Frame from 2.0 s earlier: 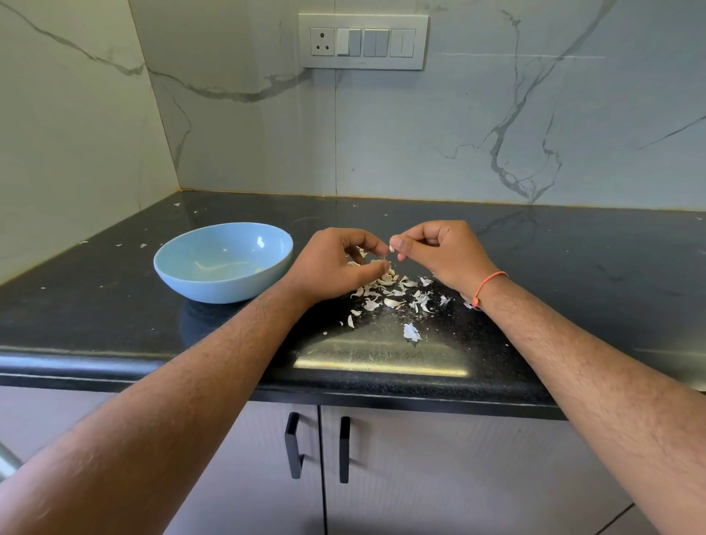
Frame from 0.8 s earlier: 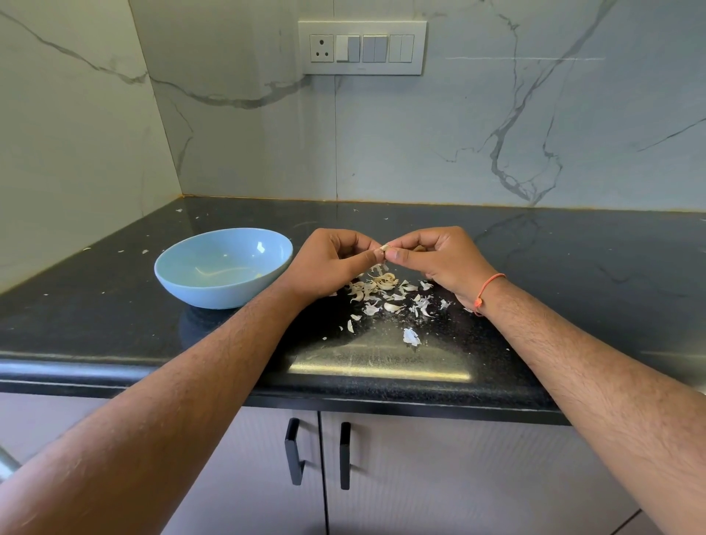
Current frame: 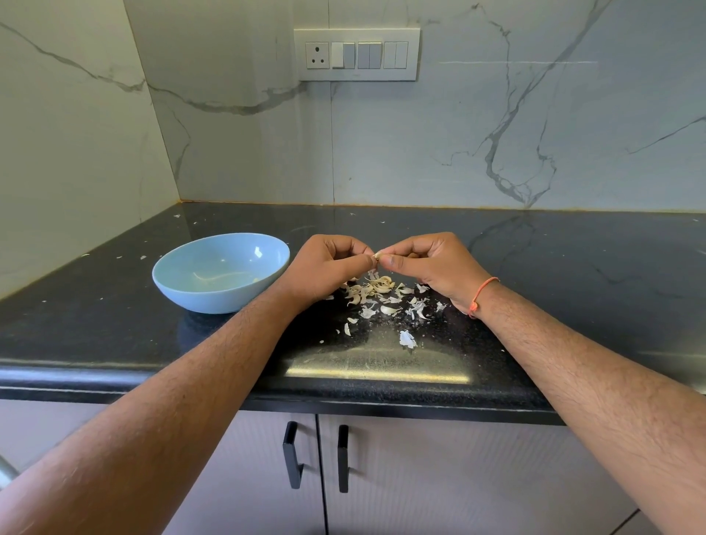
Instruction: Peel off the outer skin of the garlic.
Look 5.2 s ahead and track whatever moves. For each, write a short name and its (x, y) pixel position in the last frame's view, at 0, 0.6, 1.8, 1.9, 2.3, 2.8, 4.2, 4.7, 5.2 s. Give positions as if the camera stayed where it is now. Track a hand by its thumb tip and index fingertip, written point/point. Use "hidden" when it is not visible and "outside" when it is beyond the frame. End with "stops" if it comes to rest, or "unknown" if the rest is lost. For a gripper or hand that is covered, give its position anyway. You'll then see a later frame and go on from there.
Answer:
small garlic clove: (377, 256) (393, 238) (385, 265) (385, 264) (384, 250) (382, 255) stops
left hand: (371, 261)/(373, 267) (372, 261)/(372, 273) (384, 268)/(388, 262) (383, 265)/(388, 259) (382, 259)/(380, 256) (375, 259)/(377, 263) (379, 249)/(379, 255) (375, 242)/(379, 259) (366, 261)/(381, 246)
right hand: (385, 261)/(380, 254) (398, 240)/(393, 247) (387, 264)/(394, 275) (387, 262)/(394, 273) (391, 255)/(389, 249) (390, 257)/(386, 253) (380, 264)/(387, 278) (382, 264)/(382, 269) (385, 266)/(386, 260)

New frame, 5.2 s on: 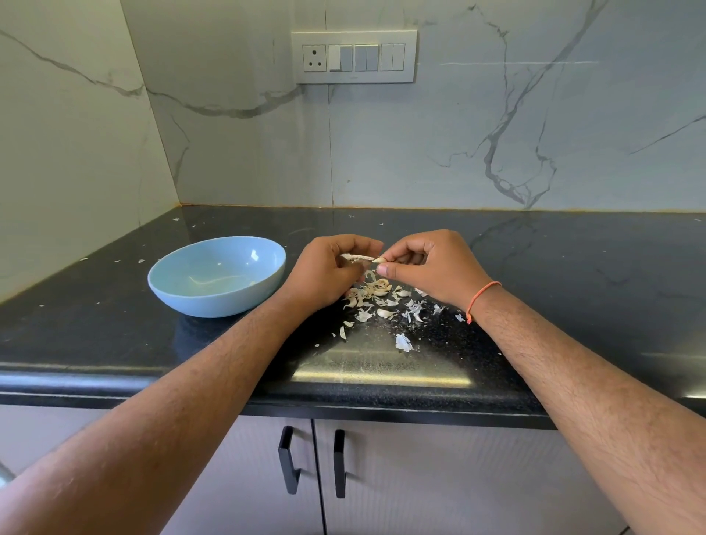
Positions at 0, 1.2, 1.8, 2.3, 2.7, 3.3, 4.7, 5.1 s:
small garlic clove: (375, 260) (378, 256) (382, 253) (379, 254) (380, 253) (377, 255) (378, 253) (378, 245)
left hand: (363, 264)/(378, 249) (372, 249)/(376, 256) (377, 259)/(372, 257) (374, 254)/(375, 257) (370, 248)/(371, 260) (368, 246)/(370, 261) (374, 256)/(373, 257) (370, 251)/(374, 259)
right hand: (382, 268)/(382, 263) (383, 263)/(381, 270) (385, 259)/(385, 254) (384, 265)/(385, 254) (385, 260)/(387, 250) (383, 262)/(384, 252) (385, 257)/(383, 247) (388, 246)/(385, 242)

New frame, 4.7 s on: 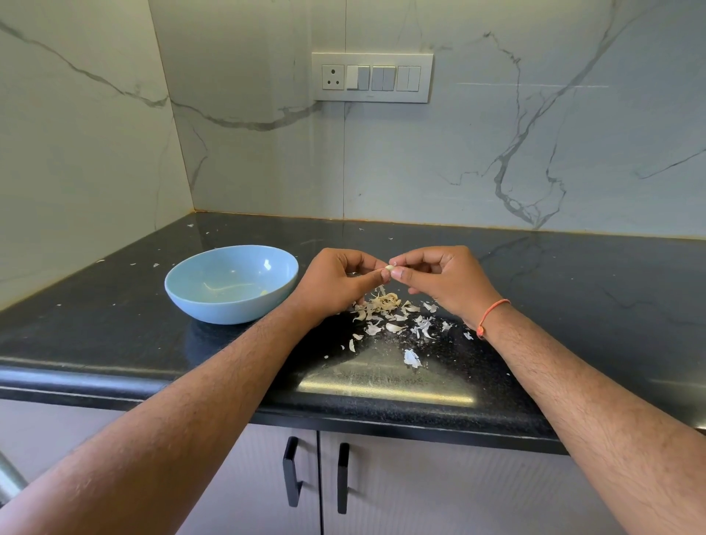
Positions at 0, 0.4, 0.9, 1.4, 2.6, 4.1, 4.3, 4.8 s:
left hand: (385, 271)/(383, 272) (382, 265)/(385, 273) (383, 270)/(381, 279) (385, 253)/(384, 263) (342, 283)/(347, 279) (384, 293)/(388, 277) (394, 293)/(390, 285) (383, 292)/(386, 290)
right hand: (395, 272)/(394, 262) (400, 262)/(396, 257) (394, 271)/(391, 262) (393, 268)/(394, 254) (368, 304)/(369, 295) (402, 287)/(397, 290) (399, 290)/(393, 286) (391, 288)/(392, 283)

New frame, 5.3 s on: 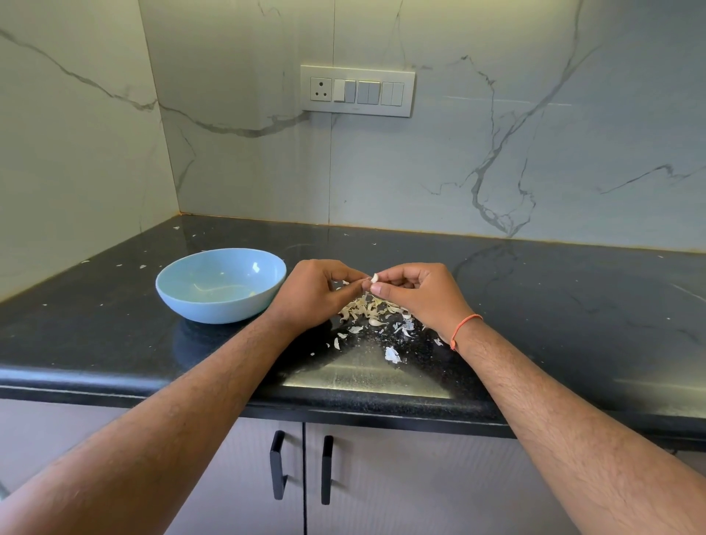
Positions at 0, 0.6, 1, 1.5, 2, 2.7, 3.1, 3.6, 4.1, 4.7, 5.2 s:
left hand: (369, 284)/(372, 279) (367, 288)/(365, 295) (366, 283)/(365, 286) (359, 285)/(363, 271) (369, 293)/(374, 278) (366, 284)/(371, 275) (365, 282)/(371, 275) (361, 282)/(362, 282) (362, 285)/(363, 287) (363, 281)/(368, 276) (365, 285)/(364, 284)
right hand: (373, 289)/(375, 279) (396, 266)/(391, 261) (400, 271)/(400, 274) (398, 288)/(397, 293) (372, 287)/(375, 296) (373, 291)/(373, 288) (377, 285)/(376, 284) (377, 283)/(377, 283) (373, 290)/(373, 289) (372, 287)/(373, 289) (375, 292)/(380, 299)

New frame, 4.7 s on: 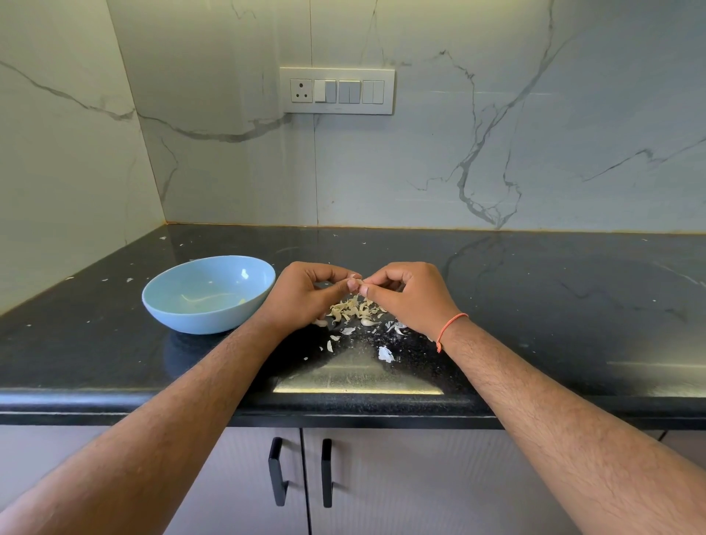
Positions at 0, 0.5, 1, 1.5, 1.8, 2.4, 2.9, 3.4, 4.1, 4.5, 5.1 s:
left hand: (353, 282)/(358, 277) (355, 286)/(354, 285) (354, 282)/(356, 287) (358, 286)/(358, 291) (355, 283)/(355, 288) (358, 286)/(357, 287) (356, 285)/(361, 282) (358, 291)/(357, 291) (356, 288)/(354, 293) (356, 284)/(356, 277) (354, 279)/(357, 279)
right hand: (363, 287)/(364, 289) (366, 292)/(371, 299) (367, 284)/(366, 291) (368, 281)/(370, 292) (367, 286)/(368, 291) (369, 274)/(365, 280) (370, 279)/(368, 281) (369, 288)/(369, 292) (363, 293)/(363, 284) (362, 288)/(363, 280) (360, 286)/(363, 284)

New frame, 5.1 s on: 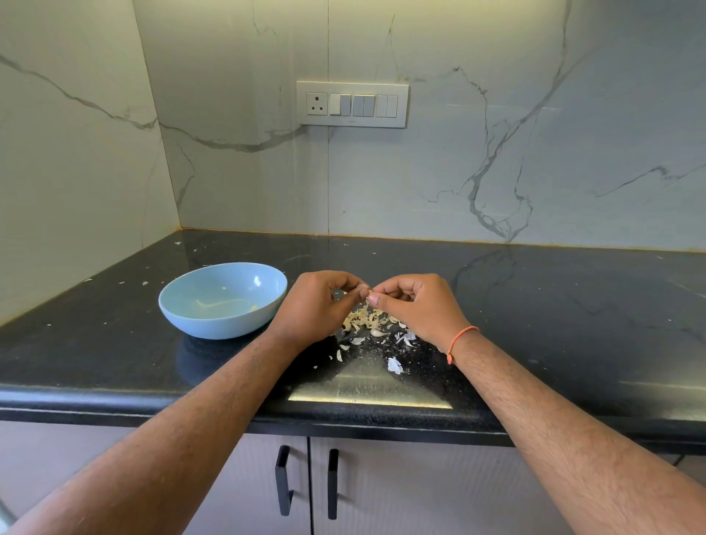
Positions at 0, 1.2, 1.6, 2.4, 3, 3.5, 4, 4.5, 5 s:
right hand: (371, 296)/(373, 294) (375, 297)/(375, 304) (371, 300)/(370, 304) (379, 295)/(381, 286) (377, 297)/(377, 295) (383, 300)/(379, 301) (390, 283)/(386, 290) (396, 294)/(389, 305) (376, 300)/(375, 292)

